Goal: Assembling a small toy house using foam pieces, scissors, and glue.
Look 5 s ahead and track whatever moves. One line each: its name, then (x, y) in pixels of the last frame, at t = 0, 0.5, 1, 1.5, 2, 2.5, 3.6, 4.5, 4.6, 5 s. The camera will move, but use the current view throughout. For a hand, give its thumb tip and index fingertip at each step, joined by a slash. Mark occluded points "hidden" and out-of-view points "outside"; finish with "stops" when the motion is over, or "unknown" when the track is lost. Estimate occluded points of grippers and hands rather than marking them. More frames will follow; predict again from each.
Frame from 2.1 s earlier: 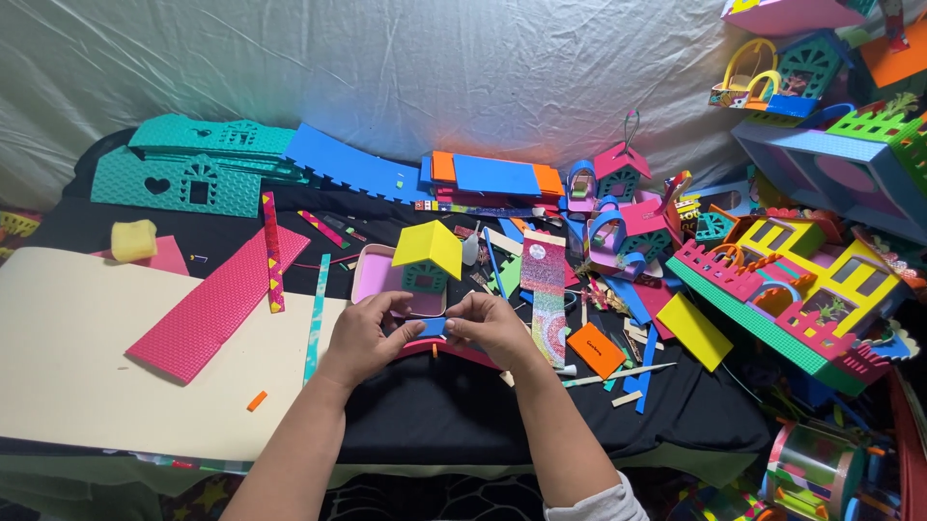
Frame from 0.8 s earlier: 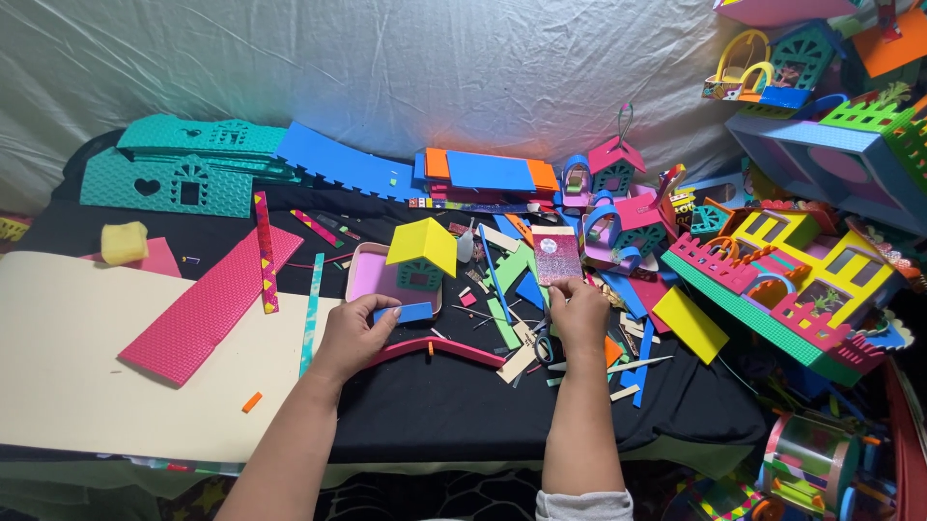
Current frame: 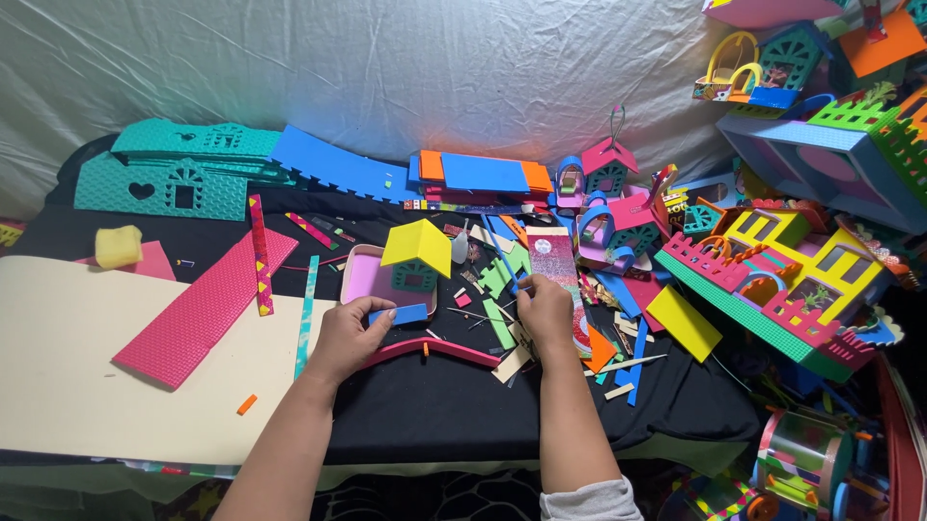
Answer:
small blue foam piece: (406, 313) (407, 315) (406, 317) (407, 317) (406, 318) (405, 319) (400, 317) (385, 326) stops
patterned glitter card: (558, 278) (553, 272) (570, 263) (522, 283) (511, 278) stops
tiny green foam square: hidden hidden hidden hidden hidden (514, 298) (418, 316) (408, 318) stops
long thin blue foam strip: (503, 258) (472, 281) stops
orange foam rectangle with slit: (600, 349) (600, 349) (576, 342) stops
left hand: (392, 313)/(396, 308) (394, 317)/(399, 311) (394, 318)/(399, 312) (393, 319)/(398, 312) (393, 319)/(398, 313) (392, 318)/(398, 312) (392, 317)/(397, 309) (407, 328)/(408, 309) stops
right hand: (518, 295)/(518, 289) (526, 287)/(524, 283) (578, 294)/(588, 276) (564, 340)/(565, 329) (581, 319)/(589, 311) (511, 308)/(515, 311) (417, 315)/(422, 301) (417, 325)/(411, 301) stops

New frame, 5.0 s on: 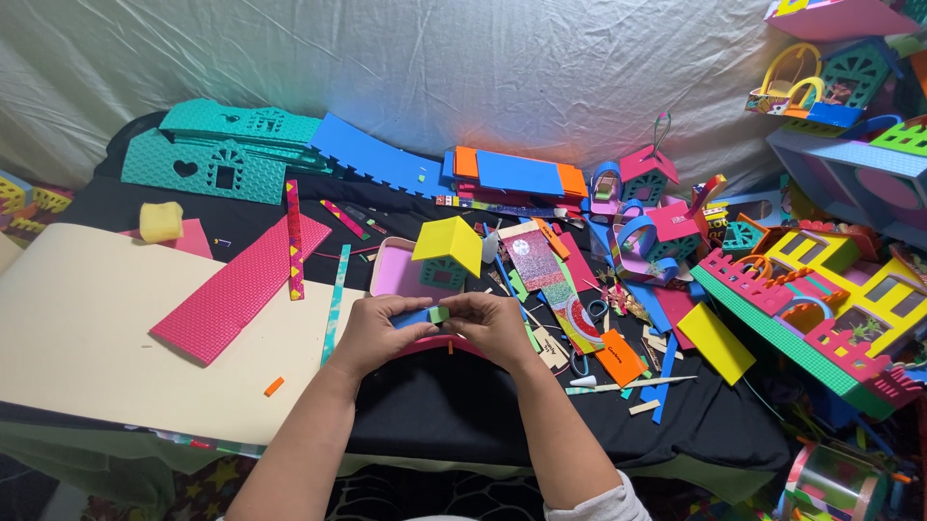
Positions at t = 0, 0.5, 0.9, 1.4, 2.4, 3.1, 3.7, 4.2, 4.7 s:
small blue foam piece: (413, 317) (418, 317) (427, 310) (428, 314) (415, 308) (405, 302) (408, 302) (416, 304) (443, 332)
patterned glitter card: (552, 285) (552, 285) (552, 285) (552, 285) (546, 272) (577, 260) stops
tiny green foam square: (439, 313) (437, 316) (434, 315) (429, 321) (410, 292) (394, 281) (395, 283) (405, 286) (425, 312)
dark-handled scissors: (592, 318) (592, 318) (592, 318) (592, 318) hidden (579, 355) (579, 329) (453, 299) (458, 298)
left hand: (434, 327)/(435, 299) (431, 319)/(430, 308) (431, 318)/(429, 307) (432, 325)/(432, 313) (411, 294)/(422, 285) (391, 286)/(402, 272) (394, 286)/(402, 274) (402, 289)/(411, 276) (423, 311)/(423, 301)
right hand: (443, 325)/(441, 301) (438, 327)/(435, 305) (435, 332)/(439, 289) (428, 323)/(438, 296) (551, 330)/(582, 305) (563, 359)/(581, 309) (591, 349)/(587, 324) (417, 305)/(430, 277) (422, 315)/(434, 286)

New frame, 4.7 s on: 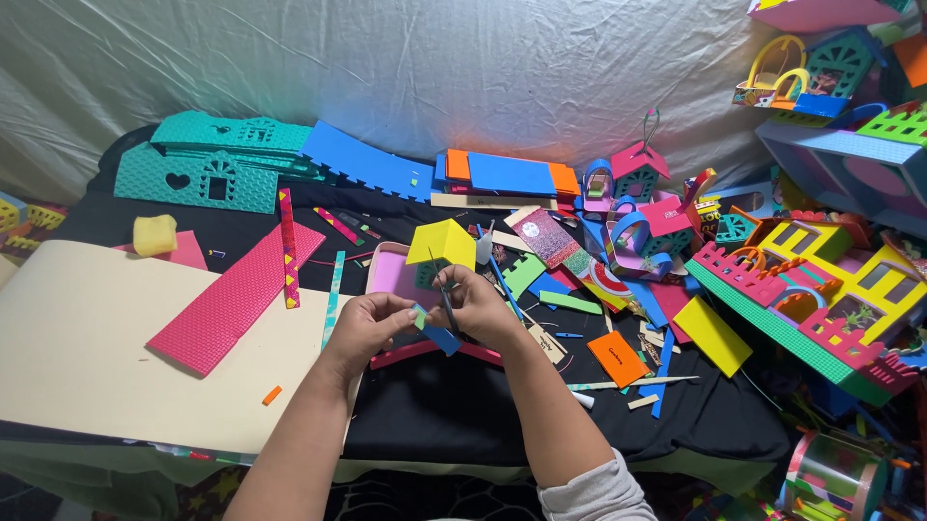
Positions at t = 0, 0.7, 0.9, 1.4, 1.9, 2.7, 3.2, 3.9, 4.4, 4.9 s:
small blue foam piece: (439, 334) (428, 297) (421, 282) (440, 290) (443, 295) (447, 298) (476, 306) (504, 305) (502, 307) (495, 305)
tiny green foam square: (420, 316) (408, 300) (399, 289) (419, 298) (422, 300) (424, 304) (454, 310) (484, 308) stops
dark-handled scissors: (446, 301) (456, 305) (452, 328) (435, 341) (440, 346) (437, 347) (467, 356) (502, 349) (496, 348) (494, 348)
left hand: (419, 314)/(418, 305) (408, 298)/(408, 291) (396, 287)/(396, 282) (417, 293)/(420, 289) (422, 293)/(424, 289) (425, 298)/(427, 295) (455, 308)/(456, 299) (486, 307)/(488, 300) stops
right hand: (418, 318)/(429, 289) (428, 311)/(453, 283) (425, 340)/(444, 319) (407, 346)/(418, 340) (415, 339)/(420, 344) (413, 338)/(418, 350) (441, 343)/(447, 360) (473, 329)/(476, 358) (469, 329)/(472, 355) (465, 332)/(471, 355)

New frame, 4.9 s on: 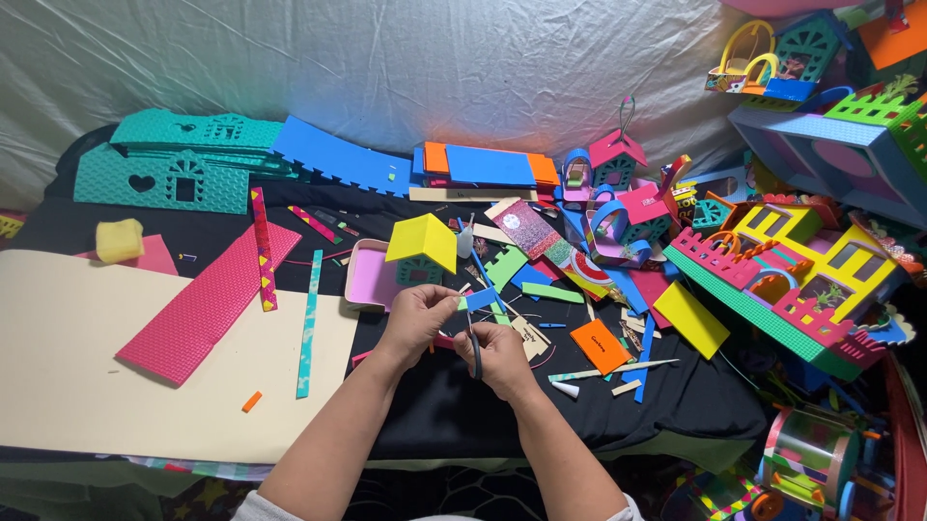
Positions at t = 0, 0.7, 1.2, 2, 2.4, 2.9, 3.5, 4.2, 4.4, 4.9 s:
small blue foam piece: (477, 300) hidden hidden hidden (416, 312) (409, 308) (425, 315) (443, 328) stops
tiny green foam square: (462, 304) (461, 303) (405, 297) (421, 312) (442, 300) hidden hidden hidden hidden hidden
dark-handled scissors: (474, 344) (475, 344) (535, 311) (528, 299) stops
curved red foam strip with orange tab: (442, 342) (442, 342) (442, 342) (442, 342) (442, 342) (442, 342) (442, 342) (426, 326) (430, 317) (426, 305)
left hand: (463, 302)/(466, 296) (462, 301)/(463, 293) (403, 296)/(405, 286) (421, 326)/(421, 306) (413, 316)/(415, 303) (404, 311)/(406, 298) (407, 312)/(411, 301) (409, 338)/(413, 331) (413, 331)/(416, 322) (420, 321)/(422, 305)
right hand: (446, 328)/(454, 350) (448, 331)/(459, 346) (545, 329)/(542, 305) (426, 322)/(426, 309) (445, 302)/(445, 294) (504, 242)/(500, 233) (432, 315)/(428, 305) (440, 339)/(440, 324) (443, 327)/(442, 318) (434, 316)/(436, 302)

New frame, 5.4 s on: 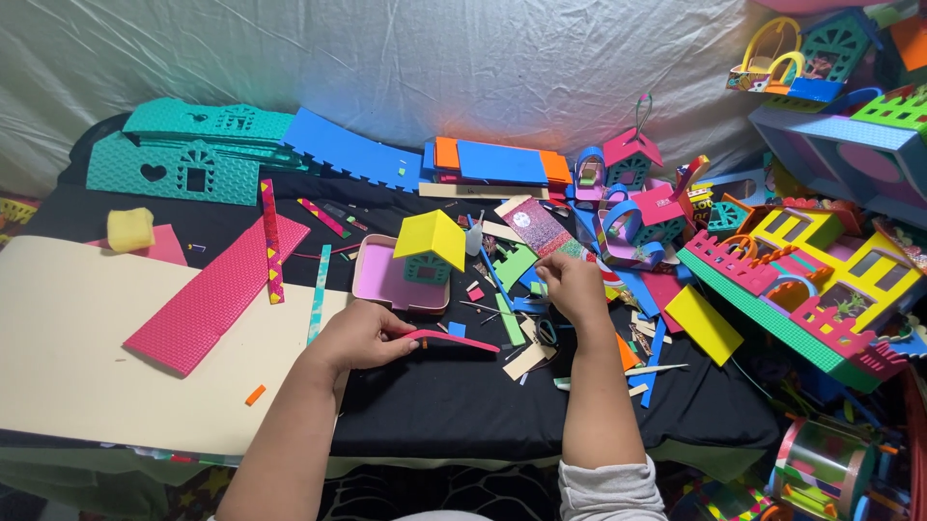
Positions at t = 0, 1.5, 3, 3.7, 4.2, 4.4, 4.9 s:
long thin blue foam strip: (497, 279) (507, 262) (489, 276) stops
beige foam cutout scrap: (535, 339) (535, 339) (538, 339) (523, 238) (495, 227) stops
left hand: (414, 346)/(416, 333) (412, 331)/(417, 308) (413, 323)/(417, 305) (414, 325)/(419, 307) (415, 327)/(420, 309) (416, 324)/(422, 307) (413, 315)/(423, 304)
right hand: (538, 270)/(536, 267) (523, 271)/(523, 262) (526, 332)/(533, 319) (529, 232)/(527, 227) (523, 212)/(542, 204) (531, 222)/(517, 220) (516, 292)/(517, 282)

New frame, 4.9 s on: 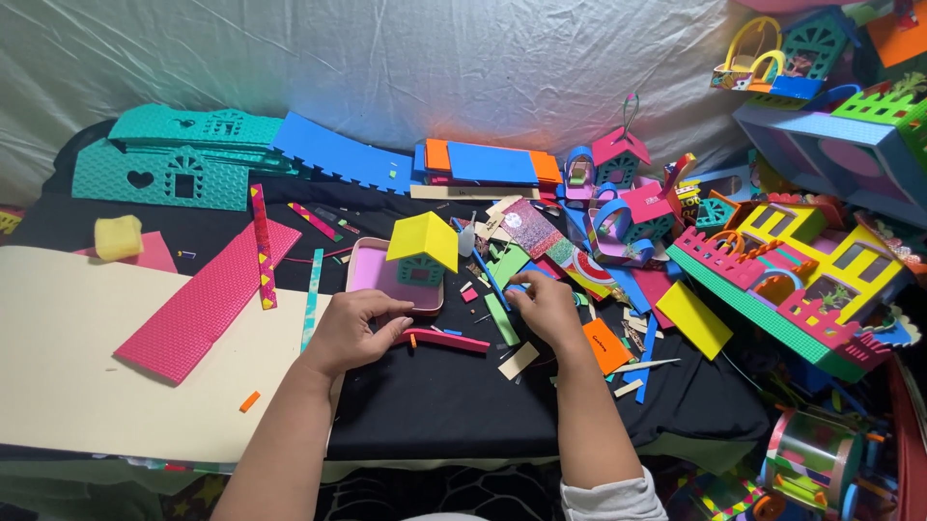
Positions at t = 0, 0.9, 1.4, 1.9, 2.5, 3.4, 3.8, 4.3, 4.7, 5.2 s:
patterned glitter card: (553, 249) (543, 247) (542, 236) (523, 250) (542, 226) stops
orange foam rectangle with slit: (605, 346) (584, 341) (567, 340) (554, 342) stops
thin pink patterned strip: hidden hidden hidden hidden (451, 327) (462, 293) (439, 304) (428, 300) (423, 302) (426, 294)
left hand: (407, 317)/(416, 305) (403, 315)/(411, 305) (402, 317)/(409, 307) (403, 314)/(411, 305) (442, 325)/(447, 334) (454, 316)/(456, 314) (451, 310)/(455, 317) (427, 289)/(431, 300) (415, 285)/(421, 293) (432, 298)/(431, 303)
right hand: (509, 292)/(509, 282) (573, 302)/(581, 307) (557, 287)/(565, 279) (584, 278)/(580, 276) (456, 310)/(450, 310) (465, 291)/(464, 277) (448, 303)/(449, 287) (442, 323)/(443, 307) (442, 341)/(440, 330) (451, 318)/(449, 308)

